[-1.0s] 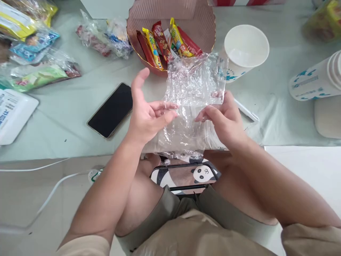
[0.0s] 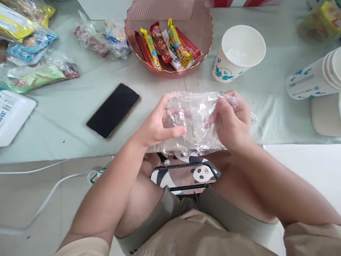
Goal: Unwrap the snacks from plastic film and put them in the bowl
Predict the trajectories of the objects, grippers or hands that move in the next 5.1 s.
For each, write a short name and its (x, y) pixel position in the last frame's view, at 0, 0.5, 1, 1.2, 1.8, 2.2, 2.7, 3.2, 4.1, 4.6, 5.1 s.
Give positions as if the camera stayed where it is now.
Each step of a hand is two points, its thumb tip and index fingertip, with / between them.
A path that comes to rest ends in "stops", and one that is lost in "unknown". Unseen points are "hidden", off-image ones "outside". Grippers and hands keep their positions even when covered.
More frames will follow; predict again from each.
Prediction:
clear plastic film sheet: (193, 122) (188, 105) (189, 116) (188, 116) (184, 120) (187, 119) (191, 120) (192, 117) (238, 55) hidden hidden
left hand: (189, 129)/(182, 102) (181, 110)/(175, 105) (167, 100)/(168, 106) (172, 110)/(168, 106) (170, 109)/(173, 96) (186, 126)/(192, 106) (188, 122)/(189, 110) (189, 123)/(191, 111) (177, 108)/(178, 99) (125, 75)/(139, 82) (36, 55)/(64, 51)
right hand: (219, 98)/(214, 109) (198, 110)/(197, 114) (214, 105)/(206, 110) (214, 106)/(207, 122) (190, 136)/(191, 135) (189, 128)/(186, 126) (189, 120)/(198, 108) (192, 111)/(195, 102) (245, 54)/(242, 45) (234, 39)/(234, 49) (144, 38)/(134, 19)

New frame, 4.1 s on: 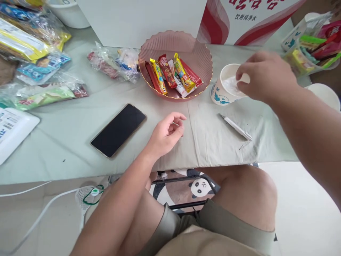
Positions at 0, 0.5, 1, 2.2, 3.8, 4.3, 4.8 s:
clear plastic film wrapper: (128, 65) (128, 65) (128, 65) (175, 116) hidden hidden (188, 115)
pair of blue and yellow cookie packets: (128, 62) (128, 62) (128, 62) (171, 116) hidden hidden (185, 113)
white utility knife: (235, 127) (235, 127) (235, 127) hidden (201, 132) (201, 135) (201, 135)
left hand: (184, 130)/(185, 122) (142, 105)/(152, 109) (62, 86)/(86, 81) (147, 128)/(156, 102) unknown
right hand: (239, 84)/(237, 78) (229, 70)/(229, 78) (156, 71)/(149, 56) (151, 129)/(159, 91) (198, 126)/(192, 129) (196, 128)/(194, 133) (194, 130)/(194, 133)

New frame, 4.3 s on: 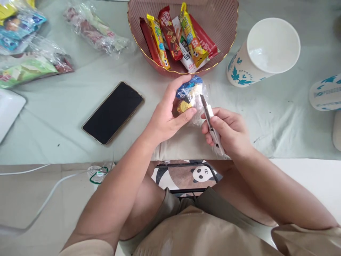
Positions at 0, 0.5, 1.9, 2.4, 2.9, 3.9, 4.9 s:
clear plastic film wrapper: hidden (194, 98) (180, 96) (194, 107) (192, 106) (216, 111) (200, 123)
pair of blue and yellow cookie packets: hidden (191, 95) (172, 87) (191, 99) (189, 97) (186, 109) (191, 112)
white utility knife: (212, 124) (212, 125) (231, 103) (247, 93) stops
right hand: (204, 115)/(201, 121) (201, 117)/(201, 121) (228, 108)/(229, 98) (213, 121)/(210, 124) (203, 126)/(212, 119) (261, 101)/(264, 95) (216, 109)/(215, 114)

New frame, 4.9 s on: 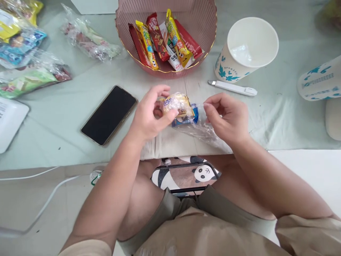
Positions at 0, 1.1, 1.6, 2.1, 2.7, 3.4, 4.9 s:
clear plastic film wrapper: (192, 121) (187, 109) (190, 116) (188, 113) (178, 105) (186, 113) (181, 141)
pair of blue and yellow cookie packets: (180, 110) (185, 109) (187, 110) (187, 110) (194, 112) (237, 64) (166, 37)
left hand: (175, 114)/(173, 94) (162, 97)/(160, 107) (169, 105)/(164, 108) (143, 94)/(145, 101) (164, 97)/(163, 105) (158, 99)/(156, 108) (151, 112)/(144, 115)
right hand: (204, 105)/(203, 110) (202, 113)/(198, 114) (204, 121)/(197, 129) (221, 125)/(222, 134) (190, 124)/(193, 96) (214, 79)/(227, 56) (215, 104)/(229, 107)

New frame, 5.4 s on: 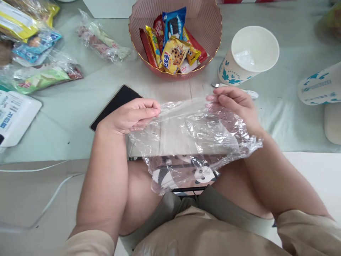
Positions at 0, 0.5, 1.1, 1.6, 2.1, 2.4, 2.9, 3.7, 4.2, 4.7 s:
clear plastic film wrapper: (186, 138) (185, 116) (194, 104) (196, 107) (198, 110) (197, 103) (190, 100) (191, 103) (198, 116) (179, 137)
left hand: (163, 115)/(154, 117) (148, 88)/(142, 79) (160, 93)/(152, 82) (168, 109)/(158, 86) (172, 129)/(169, 95) (166, 123)/(157, 83) (159, 114)/(147, 77) (158, 121)/(152, 80) (140, 147)/(165, 110) (137, 97)/(151, 81)
right hand: (215, 97)/(211, 93) (218, 104)/(222, 80) (257, 86)/(267, 69) (236, 100)/(246, 81) (240, 95)/(237, 93) (232, 110)/(255, 75) (225, 127)/(227, 94) (225, 116)/(230, 90) (247, 96)/(249, 89) (198, 147)/(196, 139)

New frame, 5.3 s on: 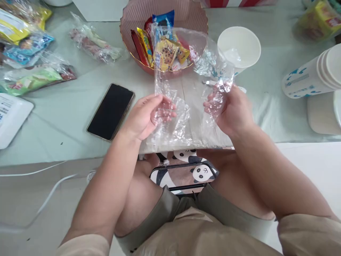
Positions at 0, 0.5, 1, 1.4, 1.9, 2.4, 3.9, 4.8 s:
clear plastic film wrapper: (189, 78) (181, 91) (180, 84) (187, 98) (181, 102) (177, 121) (185, 111) (188, 107)
left hand: (168, 94)/(170, 102) (149, 92)/(152, 91) (146, 92)/(142, 92) (150, 104)/(150, 97) (138, 93)/(135, 96) (156, 89)/(147, 96) (172, 106)/(161, 113) (178, 110)/(174, 104)
right hand: (221, 78)/(215, 89) (215, 93)/(214, 89) (225, 97)/(237, 68) (219, 102)/(215, 100) (226, 98)/(226, 108) (215, 115)/(225, 81) (200, 102)/(199, 105) unknown

